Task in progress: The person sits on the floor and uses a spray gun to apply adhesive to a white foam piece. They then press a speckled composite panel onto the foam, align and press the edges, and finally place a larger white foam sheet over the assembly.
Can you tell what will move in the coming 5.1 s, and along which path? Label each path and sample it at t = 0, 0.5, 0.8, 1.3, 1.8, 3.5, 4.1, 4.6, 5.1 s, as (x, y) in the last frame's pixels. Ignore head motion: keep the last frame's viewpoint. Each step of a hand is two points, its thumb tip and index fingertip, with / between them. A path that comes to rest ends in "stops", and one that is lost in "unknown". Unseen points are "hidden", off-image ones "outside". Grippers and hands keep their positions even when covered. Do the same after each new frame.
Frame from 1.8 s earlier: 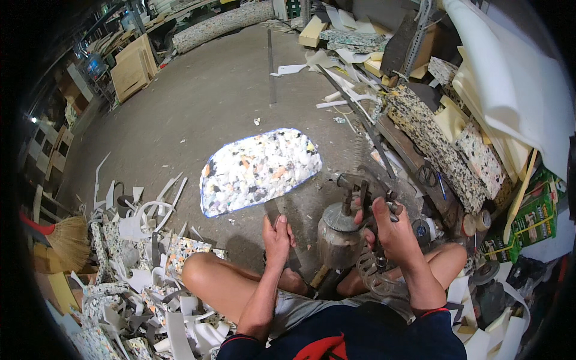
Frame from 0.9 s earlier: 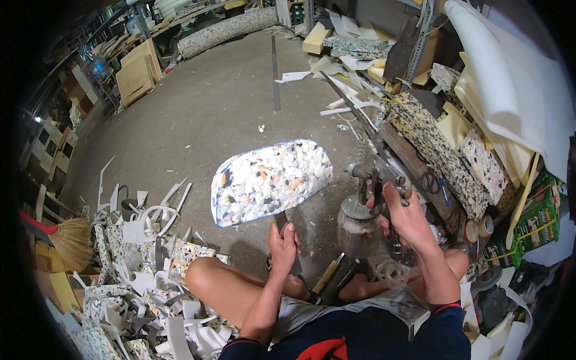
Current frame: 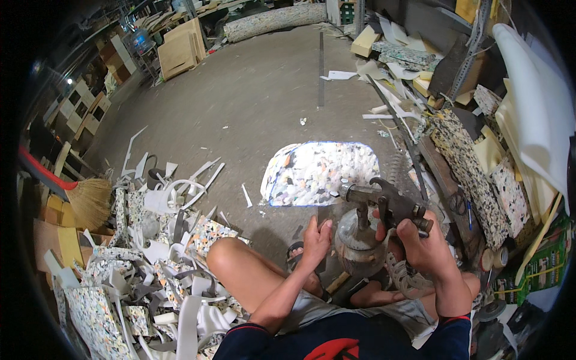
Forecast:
metal spray gun with coiled hose: (364, 227) (362, 228) (385, 228) (397, 241) (348, 254) (425, 226) stops
speckled foam panel with metal bar: (320, 174) (320, 175) (320, 174) (315, 171) (318, 170) (400, 165) (421, 179) (392, 191) (394, 203)
left hand: (329, 220)/(324, 225) (329, 222)/(325, 226) (330, 222)/(326, 225) (329, 217)/(327, 220) (329, 228)/(326, 224) (382, 210)/(375, 220) (384, 232)/(371, 236) (354, 243)/(343, 252) (357, 260)/(354, 261)
right hand: (395, 218)/(378, 219) (400, 207)/(379, 216) (425, 200)/(404, 210) (415, 228)/(405, 234) (372, 261)/(361, 259) (433, 326)/(438, 325) outside unknown

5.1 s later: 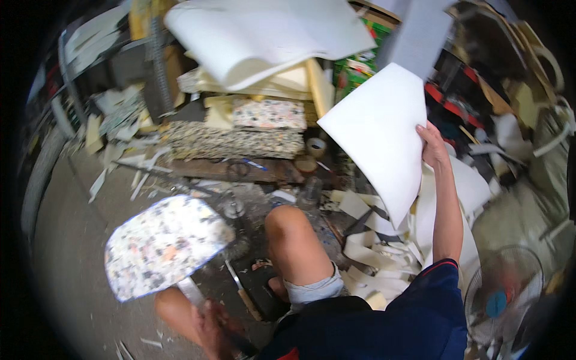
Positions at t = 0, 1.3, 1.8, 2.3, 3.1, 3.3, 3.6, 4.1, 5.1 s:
speckled foam panel with metal bar: (167, 246) (198, 288) stops
white foam sheet: (383, 135) (137, 233) (134, 274) (144, 295) (148, 297) stops
left hand: (204, 301)/(207, 303) (122, 293)/(114, 285) (113, 277)/(112, 276) (126, 277)/(124, 274) (131, 277)/(127, 271) (130, 274)/(126, 271) (127, 265)/(125, 262) (132, 269)/(129, 266) (132, 274)/(128, 269)
right hand: (417, 127)/(410, 119) (191, 138)/(171, 137) (215, 159)/(199, 153) (231, 172)/(216, 164) (232, 176)/(217, 169) (233, 174)/(217, 168) (234, 170)/(220, 165) (237, 175)/(222, 170) (233, 182)/(220, 175)

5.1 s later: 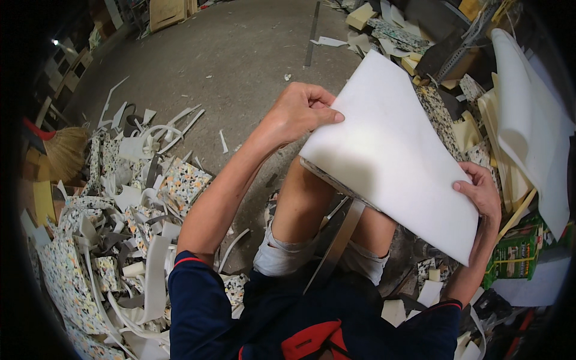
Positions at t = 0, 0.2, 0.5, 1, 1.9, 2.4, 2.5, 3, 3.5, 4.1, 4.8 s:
white foam sheet: (387, 155) (387, 156) (392, 160) (399, 166) (400, 166) (415, 167) (417, 169) (413, 172) (408, 173) (403, 172) (403, 161)
left hand: (342, 117)/(337, 110) (342, 118)/(337, 111) (331, 121)/(326, 104) (335, 220)/(360, 158) (336, 224)/(370, 169) (339, 232)/(369, 178) (342, 234)/(367, 177) (361, 242)/(388, 182) (358, 248)/(385, 193) (355, 245)/(383, 192) (364, 245)/(391, 208)
right hand: (454, 186)/(451, 170) (454, 187)/(451, 170) (452, 185)/(449, 168) (450, 186)/(449, 167) (450, 186)/(447, 167) (459, 169)/(467, 162) (458, 168)/(467, 162) (451, 173)/(459, 165) (447, 164)/(454, 156) (439, 168)/(446, 159) (430, 183)/(457, 164)

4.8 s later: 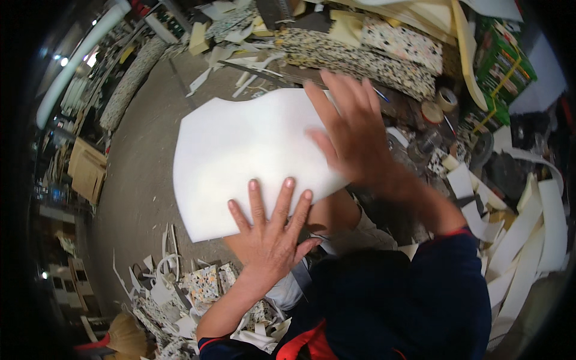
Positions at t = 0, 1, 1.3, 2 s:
white foam sheet: (261, 157) (264, 153) (267, 147) (248, 148)
left hand: (318, 242)/(304, 195) (269, 112)/(246, 95) (255, 102)/(239, 83) (264, 197)/(240, 156)
right hand: (306, 143)/(309, 95) (281, 239)/(279, 166) (265, 235)/(264, 166) (298, 164)/(306, 123)

